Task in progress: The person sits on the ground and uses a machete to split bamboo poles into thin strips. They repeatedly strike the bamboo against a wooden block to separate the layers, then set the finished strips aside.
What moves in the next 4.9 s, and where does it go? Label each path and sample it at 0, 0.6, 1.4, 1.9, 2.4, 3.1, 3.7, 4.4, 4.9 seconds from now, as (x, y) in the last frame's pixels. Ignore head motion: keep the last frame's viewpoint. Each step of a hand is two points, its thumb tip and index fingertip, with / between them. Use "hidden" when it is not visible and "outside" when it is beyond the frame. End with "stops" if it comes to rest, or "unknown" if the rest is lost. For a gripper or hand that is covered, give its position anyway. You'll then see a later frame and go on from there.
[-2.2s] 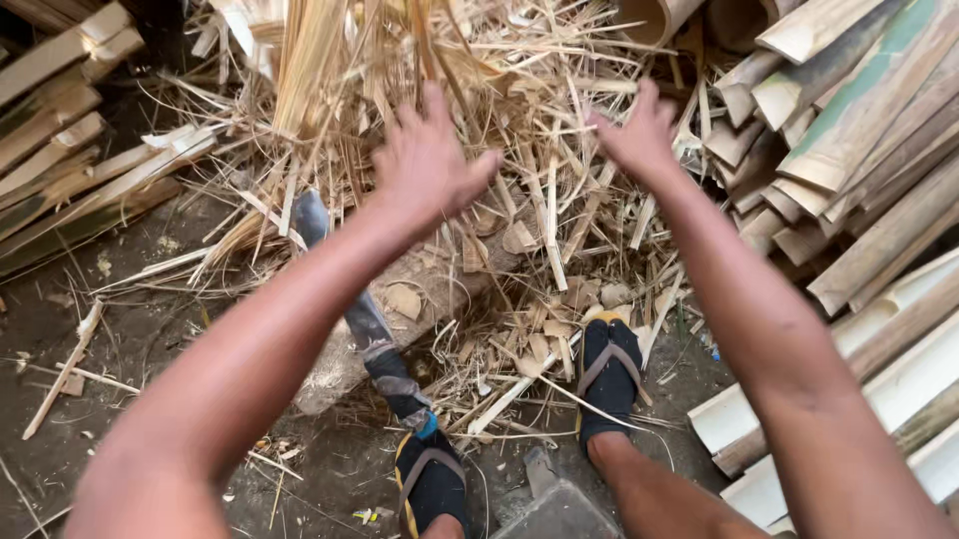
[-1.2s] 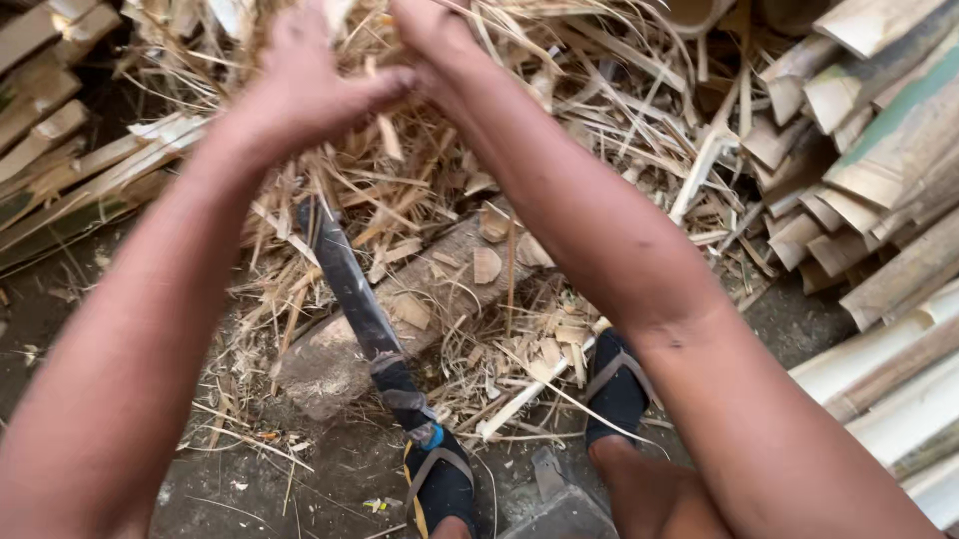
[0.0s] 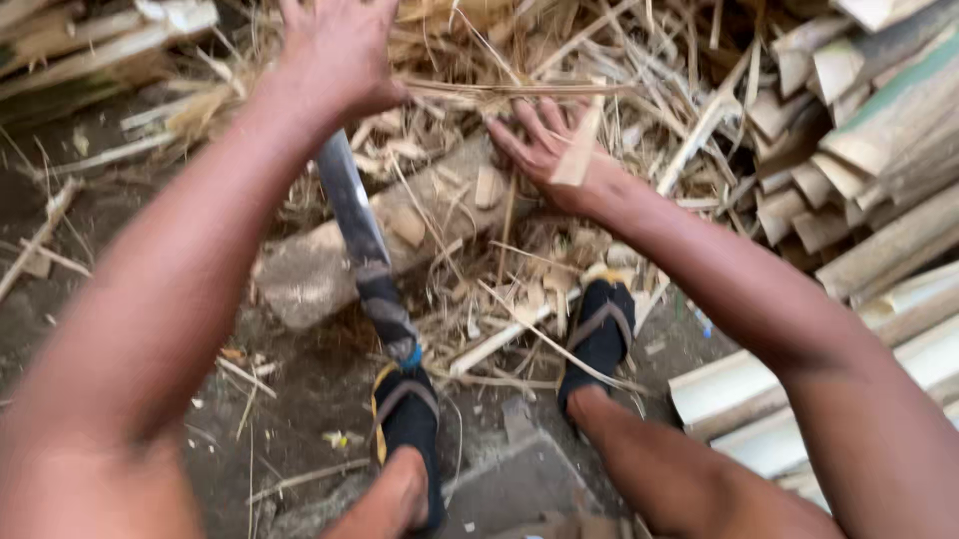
machete with a wrapped handle: (367, 258) (367, 258) (367, 258) (367, 258) (367, 258) (367, 258) (367, 258) (416, 254) (376, 308)
curved split bamboo slat: hidden hidden hidden hidden hidden (819, 353) (717, 143) (126, 314) (153, 425)
bunch of bamboo shavings: (450, 37) outside stops
left hand: (394, 107)/(386, 4) (329, 343)/(270, 242) (371, 313)/(321, 234) (490, 276)/(505, 243) (637, 326)/(684, 296) (699, 389)/(705, 362) outside (57, 204)/outside unknown
right hand: (530, 189)/(481, 111) (548, 203)/(494, 137) (537, 198)/(521, 153) (542, 252)/(524, 237) (687, 314)/(682, 301) (711, 409)/(730, 402) (696, 290)/(717, 253) (435, 291)/(442, 266) (429, 345)/(434, 307)

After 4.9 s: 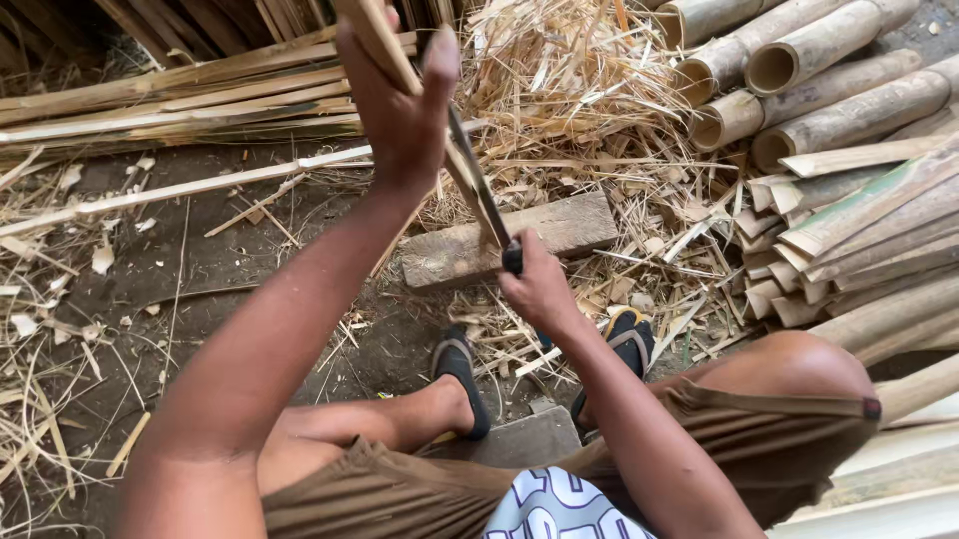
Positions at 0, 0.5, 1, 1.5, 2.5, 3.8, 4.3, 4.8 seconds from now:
machete with a wrapped handle: (496, 225) (503, 241) (497, 227) (504, 237) (522, 251) (483, 177) (455, 194) (481, 206)
curved split bamboo slat: (450, 150) (415, 131) (460, 171) (416, 140) (419, 129) (399, 164) (383, 170) (378, 156)
left hand: (449, 58)/(396, 26) (437, 105)/(382, 43) (442, 65)/(409, 45) (427, 112)/(368, 51) (431, 107)/(373, 36) (414, 167)/(331, 84) (396, 164)/(325, 81) (363, 132)/(271, 44)
right hand: (513, 271)/(522, 250) (512, 297)/(524, 280) (506, 282)/(521, 270) (512, 272)/(526, 261) (534, 291)/(542, 285) (505, 319)/(521, 306) (495, 304)/(506, 295) (509, 294)/(517, 287)

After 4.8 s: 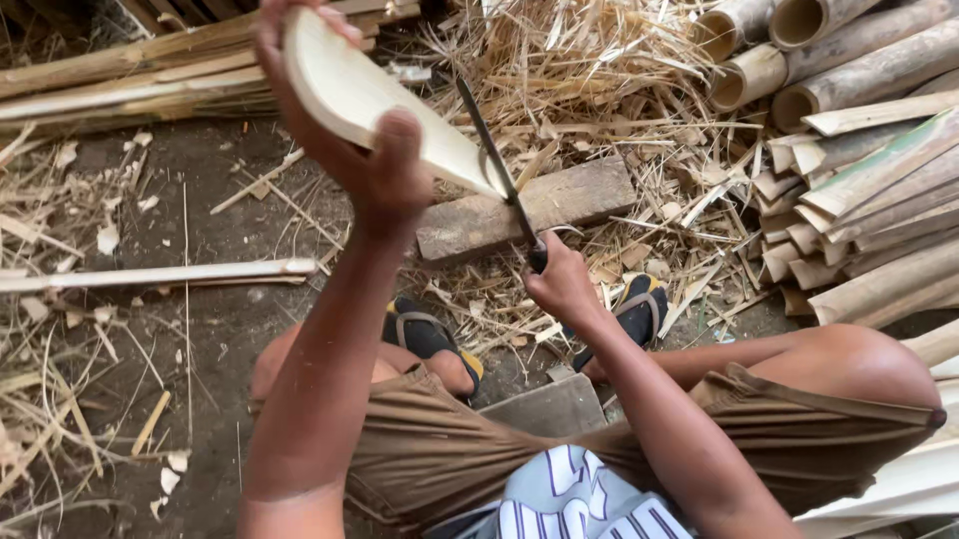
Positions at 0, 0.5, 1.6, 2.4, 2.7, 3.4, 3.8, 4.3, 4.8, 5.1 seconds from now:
machete with a wrapped handle: (503, 180) (504, 187) (502, 196) (524, 248) (463, 188) (488, 204) (525, 228) (460, 157) (470, 155) (477, 162)
curved split bamboo slat: (412, 127) (401, 121) (377, 109) (364, 134) (378, 115) (338, 117) (353, 117) (478, 195) (464, 199) (460, 192)
left hand: (399, 101)/(296, 6) (365, 94)/outside (317, 79)/(185, 21) (331, 74)/outside (326, 79)/outside (262, 80)/outside (290, 80)/outside (477, 223)/(410, 137) (474, 225)/(404, 142) (466, 221)/(389, 127)
right hand: (528, 270)/(537, 263) (524, 255)/(533, 249) (520, 271)/(528, 265) (536, 288)/(545, 278) (503, 274)/(515, 264) (516, 281)/(523, 277) (540, 288)/(546, 280) (513, 278)/(529, 263) (520, 281)/(526, 250) (522, 273)/(527, 248)

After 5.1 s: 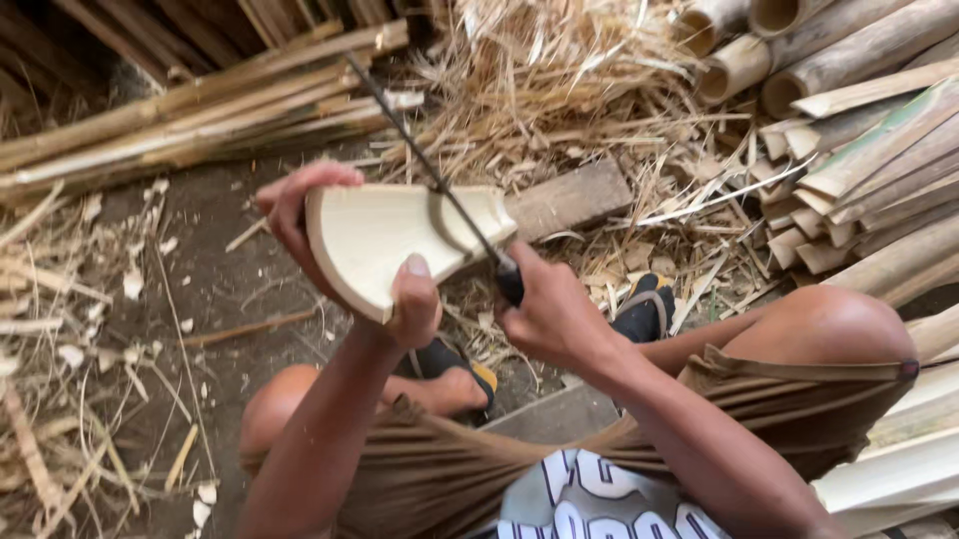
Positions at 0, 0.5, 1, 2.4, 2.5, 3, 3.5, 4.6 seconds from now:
machete with a wrapped handle: (445, 192) (363, 186) (470, 225) (459, 164) (515, 150) (467, 163) (456, 161) (513, 252)
curved split bamboo slat: (408, 232) (393, 219) (375, 214) (359, 170) (365, 159) (338, 135) (341, 146) (293, 162)
left hand: (417, 258)/(334, 181) (381, 241)/(286, 167) (358, 227)/(262, 153) (332, 130)/(212, 59) (336, 128)/(198, 68) (354, 124)/(213, 70) (356, 135)/(227, 67) (251, 151)/(171, 68)
right hand: (499, 294)/(502, 270) (489, 309)/(496, 284) (489, 278)/(493, 257) (491, 278)/(504, 266) (494, 277)/(507, 263) (482, 275)/(493, 266) (492, 276)/(505, 269) (520, 291)/(528, 288)

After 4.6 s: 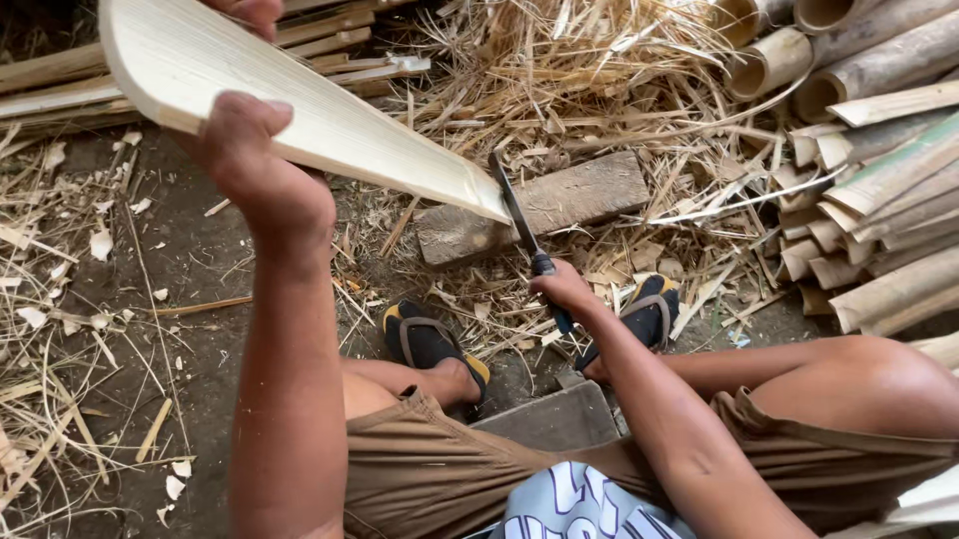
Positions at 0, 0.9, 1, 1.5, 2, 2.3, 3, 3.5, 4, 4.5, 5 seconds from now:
machete with a wrapped handle: (526, 237) (523, 233) (526, 234) (547, 229) (485, 164) (482, 175) (493, 210) (480, 188) (549, 226) (530, 208) (514, 213)
curved split bamboo slat: (322, 120) (303, 119) (302, 124) (321, 102) (362, 134) (346, 129) (291, 126) (285, 123) (297, 138) (279, 115) (271, 109)
left hand: (276, 101)/outside (224, 85)/outside (206, 87)/outside (206, 67)/outside (274, 117)/(334, 70) (241, 112)/(300, 63) (144, 84)/(178, 17) (128, 86)/(164, 22) (152, 108)/(190, 40) (134, 73)/(187, 9) (137, 61)/outside
right hand: (529, 278)/(537, 275) (515, 258)/(520, 267) (530, 258)/(537, 268) (552, 254)/(560, 277) (520, 269)/(526, 283) (529, 271)/(535, 275) (510, 252)/(516, 251) (516, 248)/(525, 256) (547, 252)/(558, 274) (537, 239)/(538, 259) (516, 241)/(520, 259)

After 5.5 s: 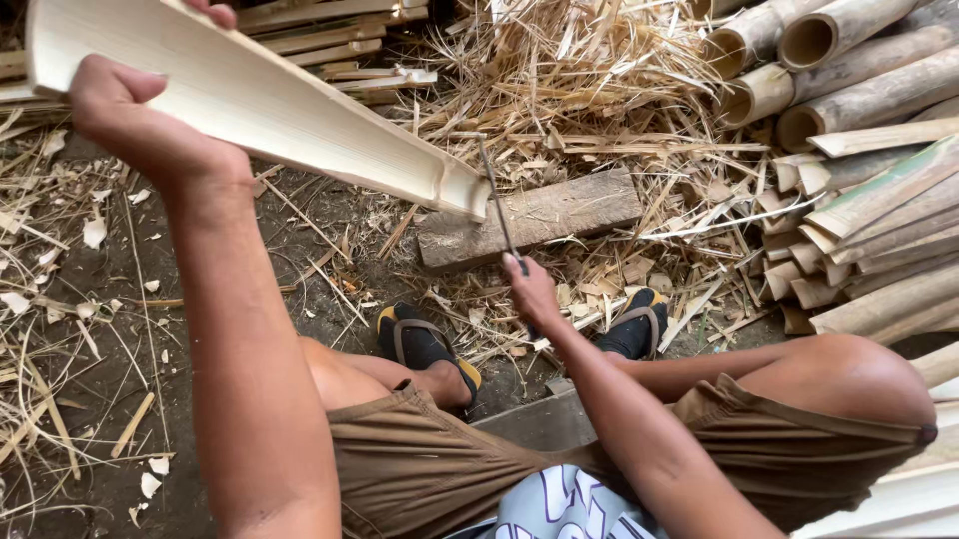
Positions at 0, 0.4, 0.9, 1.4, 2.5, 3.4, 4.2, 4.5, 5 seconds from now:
machete with a wrapped handle: (505, 232) (527, 237) (541, 255) (470, 223) (456, 232) (489, 213) (484, 209) (519, 233) (527, 247)
curved split bamboo slat: (277, 108) (284, 114) (318, 110) (357, 147) (345, 145) (349, 121) (339, 118) (322, 111) (349, 104)
left hand: (143, 58)/(159, 24) (145, 58)/outside (241, 36)/outside (309, 94)/(178, 58) (309, 105)/(203, 41) (269, 31)/(131, 7) (225, 10)/outside (203, 1)/outside outside
right hand: (504, 252)/(508, 267) (528, 255)/(536, 272) (544, 266)/(554, 297) (491, 303)/(500, 322) (503, 305)/(507, 304) (505, 266)/(511, 279) (499, 262)/(507, 272) (518, 264)/(523, 275) (529, 277)/(536, 298)

